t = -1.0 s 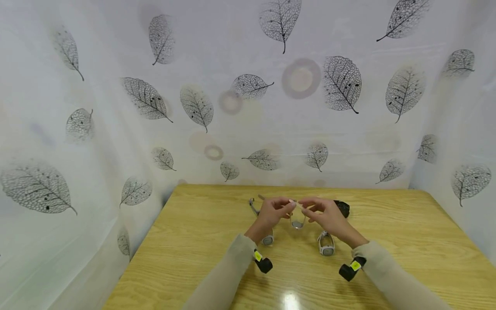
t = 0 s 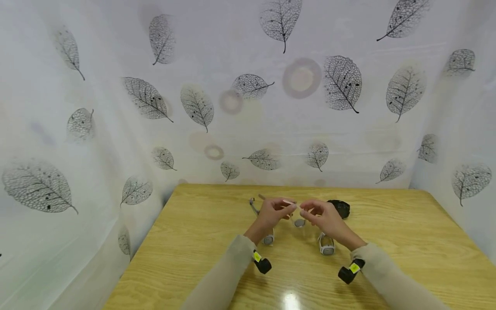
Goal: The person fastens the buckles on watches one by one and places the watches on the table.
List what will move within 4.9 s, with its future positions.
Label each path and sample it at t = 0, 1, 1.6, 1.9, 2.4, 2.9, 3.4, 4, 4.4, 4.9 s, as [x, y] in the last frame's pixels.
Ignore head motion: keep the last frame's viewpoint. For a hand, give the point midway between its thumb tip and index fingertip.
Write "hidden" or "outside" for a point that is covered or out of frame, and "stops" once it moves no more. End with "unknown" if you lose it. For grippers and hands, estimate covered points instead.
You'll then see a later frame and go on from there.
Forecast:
left hand: [296, 205] [294, 204] [294, 204] [297, 208] [295, 205] [299, 210] [298, 208] [301, 209] [303, 210] [303, 213]

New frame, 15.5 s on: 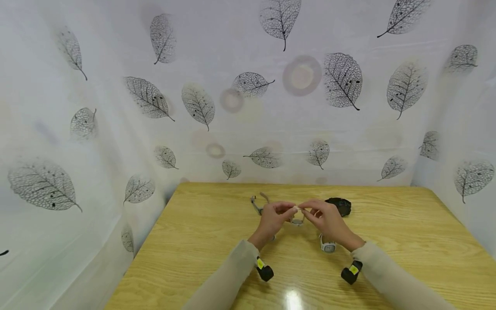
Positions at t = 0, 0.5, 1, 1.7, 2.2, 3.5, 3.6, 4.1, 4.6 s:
cream-strap watch: [298, 217] [299, 216] [295, 209] [297, 207] [299, 207] [299, 202] stops
right hand: [301, 211] [300, 210] [303, 209] [302, 208] [305, 207] [302, 199] stops

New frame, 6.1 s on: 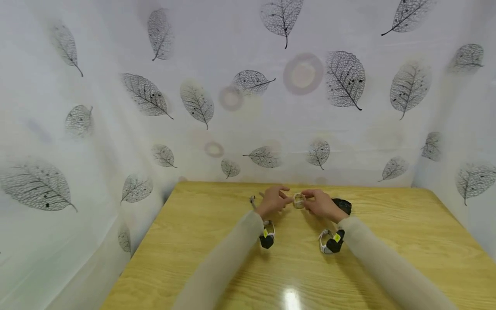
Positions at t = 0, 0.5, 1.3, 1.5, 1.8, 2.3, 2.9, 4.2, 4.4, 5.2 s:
grey-strap watch: [255, 202] [255, 202] [255, 202] [255, 202] [255, 202] [255, 202] [258, 208] [260, 207] [260, 205] [269, 201]
left hand: [292, 196] [282, 193] [263, 197] [258, 197] [250, 199] [250, 197] [254, 198] [256, 202] [257, 201] [266, 194]
right hand: [302, 197] [304, 196] [305, 197] [298, 195] [285, 193] [271, 194] [264, 198] [264, 202] [264, 199] [271, 192]

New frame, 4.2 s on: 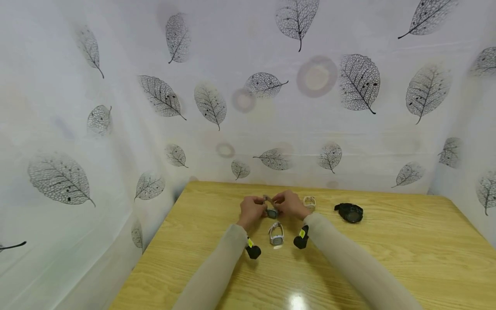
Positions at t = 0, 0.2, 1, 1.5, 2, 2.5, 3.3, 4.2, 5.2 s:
grey-strap watch: [271, 208] [271, 206] [280, 201] [280, 206] [279, 209] [280, 209] [282, 211] [282, 214] [280, 214]
left hand: [266, 204] [266, 202] [276, 196] [274, 198] [272, 195] [272, 195] [276, 197] [279, 203] [277, 198]
right hand: [273, 204] [274, 201] [281, 194] [281, 193] [280, 196] [282, 200] [284, 201] [283, 204] [281, 206]

